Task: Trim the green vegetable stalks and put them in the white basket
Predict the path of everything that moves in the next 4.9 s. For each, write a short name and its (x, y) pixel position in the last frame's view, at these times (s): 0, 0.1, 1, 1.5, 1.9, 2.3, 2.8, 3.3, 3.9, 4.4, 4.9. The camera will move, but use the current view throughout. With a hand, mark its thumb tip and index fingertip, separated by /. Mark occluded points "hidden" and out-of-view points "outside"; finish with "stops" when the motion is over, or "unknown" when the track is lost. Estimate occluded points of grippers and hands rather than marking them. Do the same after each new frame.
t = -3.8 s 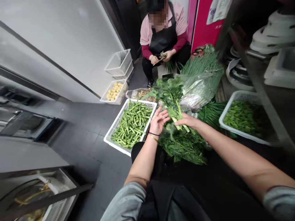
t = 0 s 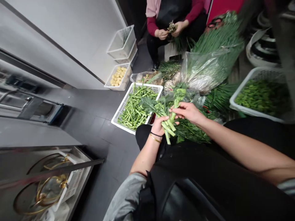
bunch of leafy green stalks: (165, 115) (168, 115) (171, 120) (173, 121) (177, 126) (167, 121) (169, 121) (174, 122) (176, 125) (152, 113) (131, 101)
left hand: (170, 118)/(173, 114) (172, 118)/(174, 114) (179, 122)/(177, 120) (183, 127)/(179, 123) (178, 129)/(185, 129) (174, 123)/(174, 122) (181, 126)/(177, 123) (185, 128)/(181, 125) (176, 129)/(180, 126) (157, 113)/(159, 112) (140, 102)/(139, 102)
right hand: (171, 110)/(172, 111) (178, 111)/(180, 111) (181, 106)/(184, 108) (184, 105)/(187, 112) (188, 109)/(181, 109) (187, 133)/(189, 130) (179, 117)/(182, 121) (181, 107)/(185, 116) (185, 115)/(179, 115) (181, 134)/(190, 136) (180, 122)/(182, 123)

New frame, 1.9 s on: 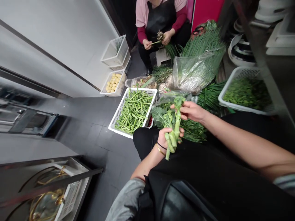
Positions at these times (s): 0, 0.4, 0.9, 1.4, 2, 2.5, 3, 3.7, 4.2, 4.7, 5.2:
bunch of leafy green stalks: (171, 126) (161, 123) (163, 123) (168, 123) (170, 126) (147, 116) (127, 106) (168, 120) (161, 119) (163, 122) (166, 122)
left hand: (172, 130)/(179, 129) (168, 124)/(168, 122) (174, 126)/(171, 124) (179, 128)/(175, 125) (170, 129)/(174, 126) (152, 115)/(154, 115) (135, 107)/(134, 106) (176, 124)/(173, 122) (170, 122)/(165, 120) (168, 124)/(166, 120) (172, 123)/(168, 121)
right hand: (179, 110)/(174, 110) (182, 132)/(184, 130) (172, 118)/(176, 121) (174, 108)/(178, 116) (177, 115)/(172, 115) (176, 134)/(185, 135) (174, 122)/(177, 124) (172, 115)/(175, 120) (187, 132)/(190, 129) (175, 126)/(174, 126) (171, 116)/(177, 119)

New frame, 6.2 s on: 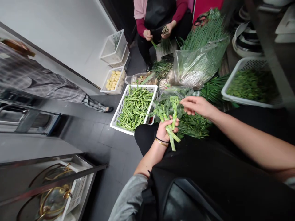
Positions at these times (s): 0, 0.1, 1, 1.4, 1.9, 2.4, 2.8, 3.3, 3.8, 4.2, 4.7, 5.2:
bunch of leafy green stalks: (168, 118) (170, 118) (164, 115) (149, 116) (140, 108) (167, 114) (149, 121) (166, 119) (164, 116) (159, 120) (164, 121) (165, 119)
left hand: (173, 122)/(172, 118) (175, 122)/(173, 119) (175, 120)/(169, 119) (155, 114)/(151, 114) (151, 112)/(147, 111) (183, 125)/(178, 117) (157, 115)/(154, 116) (173, 122)/(170, 118) (172, 121)/(165, 119) (166, 118)/(163, 119) (170, 123)/(169, 120) (172, 122)/(170, 120)
right hand: (179, 108)/(181, 111) (177, 104)/(182, 107) (170, 110)/(179, 116) (187, 129)/(191, 130) (166, 115)/(167, 114) (171, 119)/(174, 117) (178, 117)/(173, 111) (170, 112)/(174, 115) (171, 108)/(178, 114) (184, 132)/(186, 129) (172, 112)/(174, 117) (172, 111)/(177, 113)

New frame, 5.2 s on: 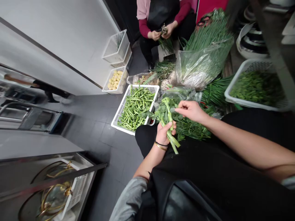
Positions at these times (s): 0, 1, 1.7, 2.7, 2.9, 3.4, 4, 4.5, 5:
bunch of leafy green stalks: (167, 120) (152, 118) (155, 114) (164, 119) (166, 118) (164, 116) (164, 116) (170, 120) (164, 121)
left hand: (173, 123)/(172, 121) (157, 117)/(157, 117) (155, 109)/(158, 105) (170, 119)/(169, 121) (174, 118)/(172, 123) (168, 117)/(168, 120) (171, 120)/(170, 118) (170, 120)/(174, 122) (165, 121)/(165, 120)
right hand: (174, 111)/(179, 114) (180, 122)/(183, 122) (163, 130)/(167, 127) (170, 119)/(173, 120) (175, 124)/(176, 124) (176, 119)/(182, 123) (172, 110)/(179, 118) (172, 113)/(175, 116) (183, 137)/(182, 128)

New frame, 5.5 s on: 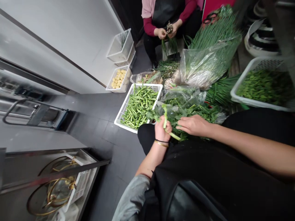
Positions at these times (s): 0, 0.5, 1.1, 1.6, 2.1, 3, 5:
bunch of leafy green stalks: (164, 118) (146, 106) (174, 104) (169, 110) (177, 110) (165, 109) hidden
clear plastic bag of greens: (184, 97) (184, 97) (184, 97) (184, 97) (184, 97) (184, 97) (173, 85)
left hand: (162, 114)/(163, 118) (154, 114)/(153, 110) (175, 113)/(175, 114) (176, 118)/(170, 117) (175, 117)/(180, 122) (159, 113)/(164, 118) (165, 100)/(162, 98)
right hand: (180, 127)/(183, 127) (176, 120)/(175, 116) (176, 115)/(180, 118) (176, 121)/(182, 124) (179, 109)/(181, 112) (173, 126)/(175, 127) (174, 96)/(174, 96)

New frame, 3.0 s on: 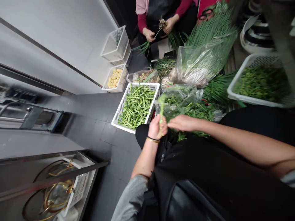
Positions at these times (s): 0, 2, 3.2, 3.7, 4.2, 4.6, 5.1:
bunch of leafy green stalks: hidden hidden (178, 97) (177, 111) (171, 114) (151, 115) (158, 114)
clear plastic bag of greens: (181, 97) (170, 84) (187, 92) stops
left hand: (156, 113)/(161, 118) (162, 99)/(160, 98) unknown
right hand: (171, 126)/(173, 127) (171, 94)/(172, 95) (177, 81)/(181, 79) unknown

